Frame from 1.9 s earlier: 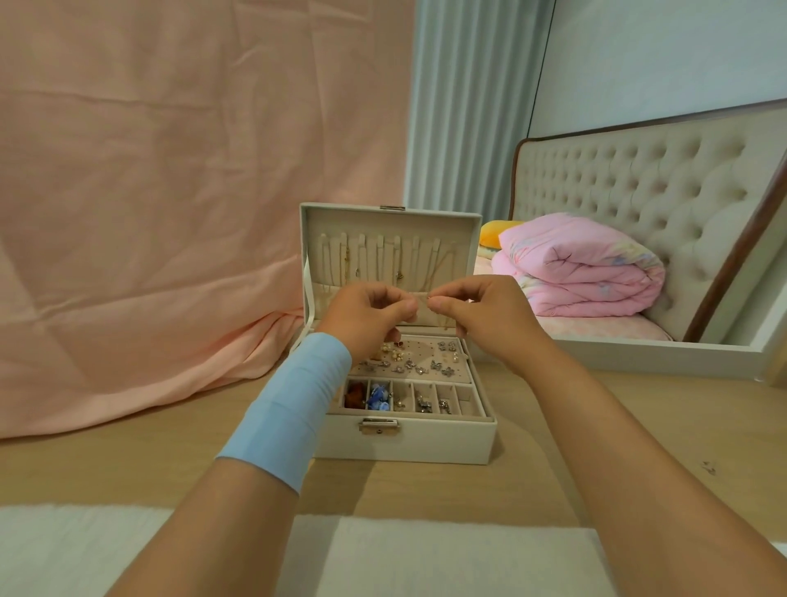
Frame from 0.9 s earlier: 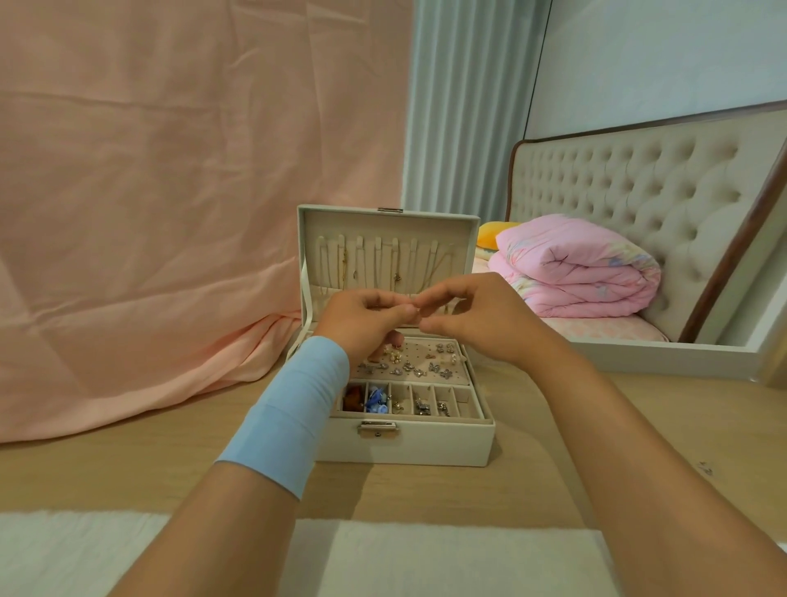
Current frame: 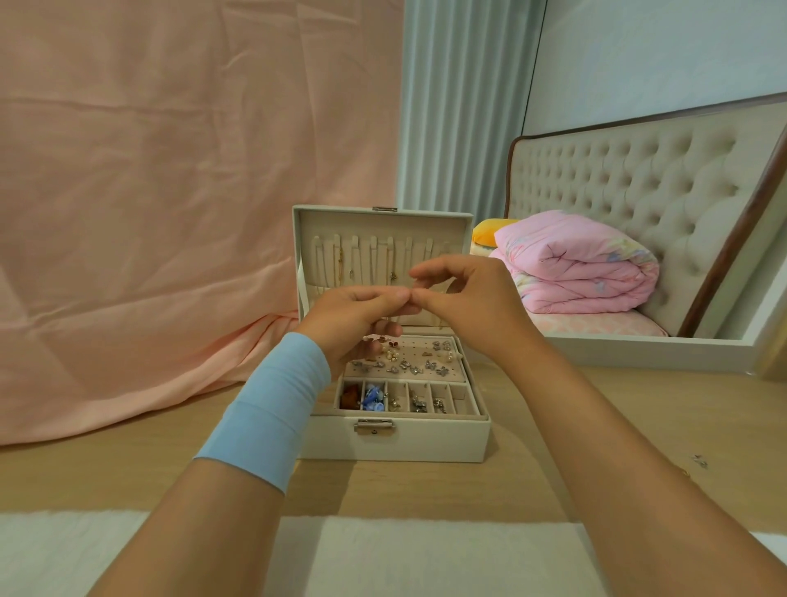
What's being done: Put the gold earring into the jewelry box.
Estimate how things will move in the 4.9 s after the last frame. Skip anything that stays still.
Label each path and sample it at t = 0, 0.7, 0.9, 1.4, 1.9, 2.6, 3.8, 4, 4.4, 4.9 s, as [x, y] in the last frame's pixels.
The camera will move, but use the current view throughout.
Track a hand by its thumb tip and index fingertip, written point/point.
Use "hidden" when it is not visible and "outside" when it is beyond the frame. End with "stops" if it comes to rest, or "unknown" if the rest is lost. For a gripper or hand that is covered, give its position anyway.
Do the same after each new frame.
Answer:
small stud earring: [411, 291] [425, 348] [425, 352] hidden hidden hidden hidden hidden hidden hidden
small round stud earring: hidden hidden hidden hidden [658, 458] [656, 459] [439, 303] [399, 290] [393, 289] [404, 294]
left hand: [406, 294]/[415, 295] [397, 340]/[421, 342] [399, 345]/[419, 351] [411, 346]/[428, 347] [551, 393]/[562, 396] [644, 452]/[634, 452] [433, 302]/[446, 300] [397, 289]/[402, 292] [389, 286]/[393, 294] [401, 291]/[404, 297]
right hand: [408, 292]/[409, 273] [427, 348]/[425, 348] [424, 350]/[424, 352] [429, 319]/[426, 351] [589, 398]/[575, 394] [648, 454]/[645, 455] [440, 302]/[434, 312] [401, 289]/[399, 300] [400, 300]/[394, 277] [409, 294]/[403, 288]

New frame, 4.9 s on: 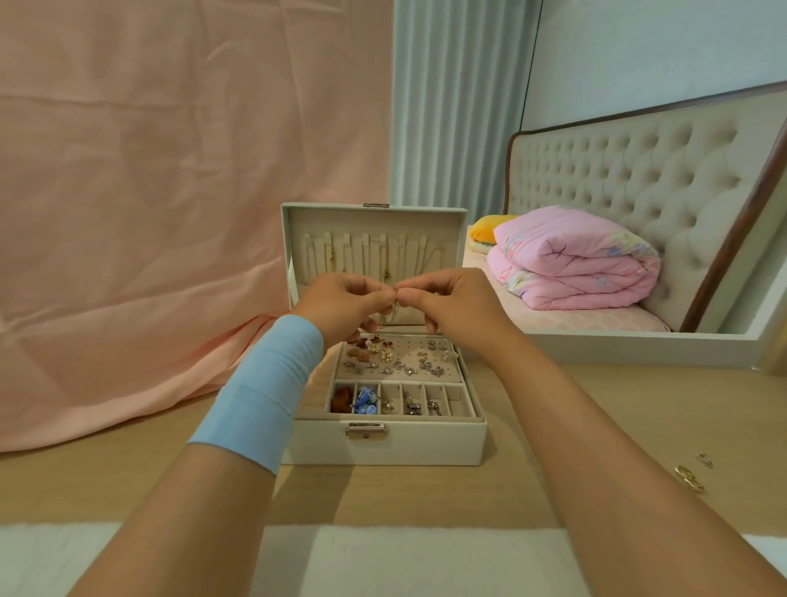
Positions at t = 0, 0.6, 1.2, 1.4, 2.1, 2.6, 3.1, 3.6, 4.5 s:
small round stud earring: [396, 293] [392, 335] hidden hidden hidden hidden hidden hidden hidden
small round stud earring: hidden [373, 294] [387, 293] [392, 280] [406, 322] [403, 340] hidden hidden hidden
left hand: [393, 290]/[396, 296] [373, 288]/[371, 294] [384, 284]/[385, 289] [390, 270]/[391, 277] [382, 312]/[401, 314] [388, 340]/[409, 345] [400, 336]/[414, 333] [572, 376]/[576, 384] [633, 459]/[634, 457]
right hand: [402, 293]/[396, 286] [395, 329]/[395, 335] [403, 313]/[391, 308] [390, 295]/[388, 274] [405, 325]/[403, 321] [404, 340]/[407, 340] [414, 316]/[414, 337] [612, 393]/[594, 391] [693, 463]/[685, 462]

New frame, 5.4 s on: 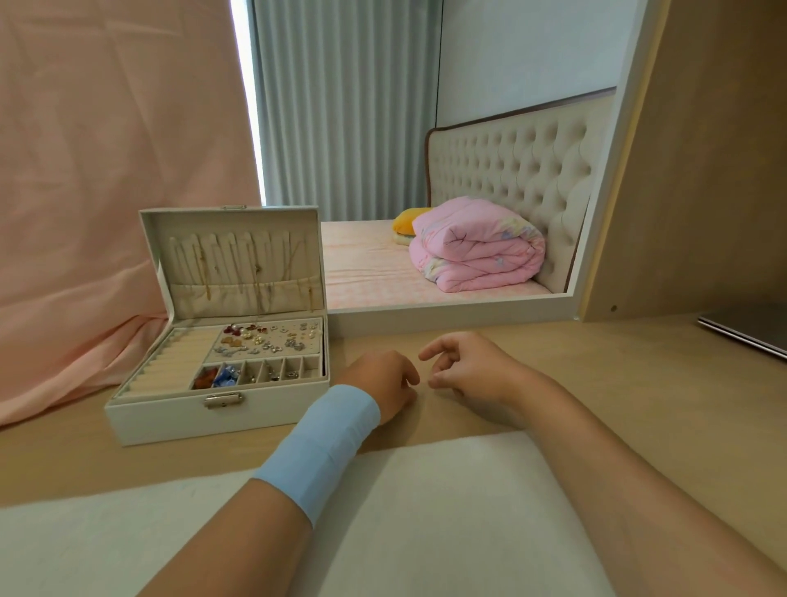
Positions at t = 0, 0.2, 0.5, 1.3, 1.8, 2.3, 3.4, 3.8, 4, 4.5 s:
small silver earring: hidden hidden hidden hidden [273, 284] [265, 272] [308, 335] [307, 338] [304, 337] hidden
small silver earring: hidden hidden hidden hidden hidden hidden [251, 279] [241, 275] [252, 269] [267, 265]
left hand: [410, 382]/[419, 375] [412, 385]/[416, 388] [403, 380]/[412, 382] [276, 285]/[284, 292] [265, 292]/[270, 288] [259, 273]/[262, 282] [243, 278]/[253, 283] [233, 275]/[243, 278] [243, 267]/[254, 270] [261, 263]/[266, 255]
right hand: [430, 384]/[421, 362] [428, 386]/[417, 365] [424, 378]/[416, 362] [313, 308]/[308, 294] [275, 284]/[277, 272] [264, 276]/[260, 264] [306, 337]/[305, 335] [305, 339]/[304, 342] [304, 337]/[300, 336] [264, 272]/[265, 260]

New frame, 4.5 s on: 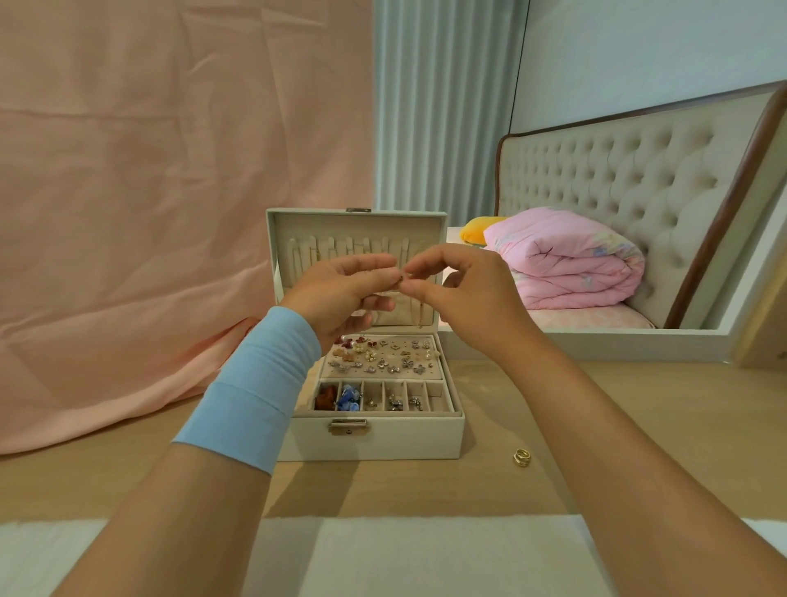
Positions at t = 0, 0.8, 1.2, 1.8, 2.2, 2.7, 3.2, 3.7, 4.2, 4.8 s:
gold hoop earring: [521, 455] [521, 455] [521, 455] [521, 455] [521, 455] [523, 459] [529, 425] [477, 374] [440, 362] [434, 388]
gold hoop earring: [521, 460] [521, 460] [521, 460] [521, 460] [521, 460] [521, 460] [481, 400] [441, 341] [429, 357] [418, 353]
small silver earring: [403, 277] [409, 286] [427, 357] [426, 367] hidden hidden hidden hidden hidden hidden
left hand: [398, 274]/[399, 266] [406, 285]/[415, 293] [404, 349]/[422, 351] [408, 366]/[421, 354] [428, 351]/[441, 348] [524, 444]/[516, 430] [550, 468]/[546, 462] [442, 340]/[447, 343] [433, 371]/[434, 352] [420, 356]/[424, 344]
right hand: [401, 285]/[405, 272] [413, 283]/[410, 284] [430, 359]/[427, 359] [428, 365]/[420, 365] [454, 351]/[439, 352] [534, 471]/[516, 458] [540, 430]/[528, 427] [478, 378]/[476, 368] [443, 363]/[435, 372] [432, 380]/[437, 395]

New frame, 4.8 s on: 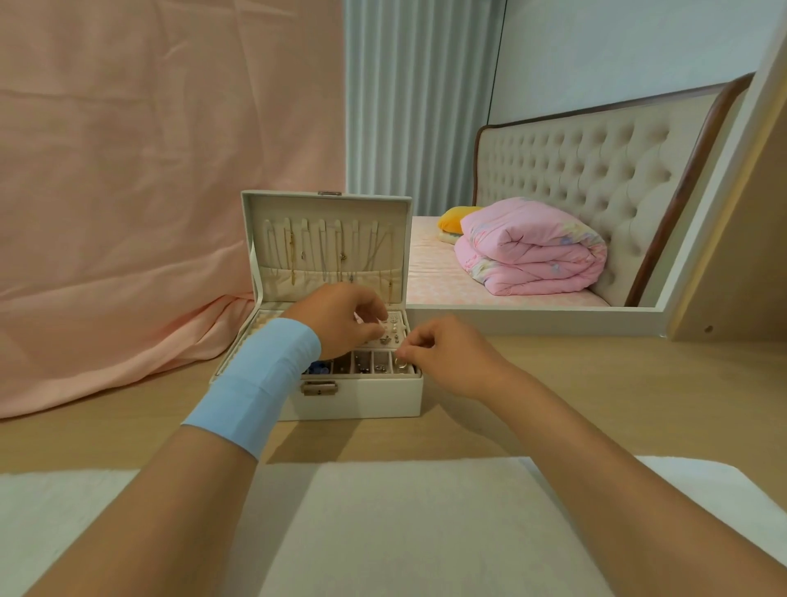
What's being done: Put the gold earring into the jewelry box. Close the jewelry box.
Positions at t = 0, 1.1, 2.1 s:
white jewelry box lid: [327, 246] [328, 252] [321, 331]
left hand: [385, 327]/[389, 317] [264, 223]/[229, 186] [258, 388]/[243, 334]
right hand: [396, 348]/[400, 361] [395, 239]/[413, 198] [389, 387]/[390, 334]

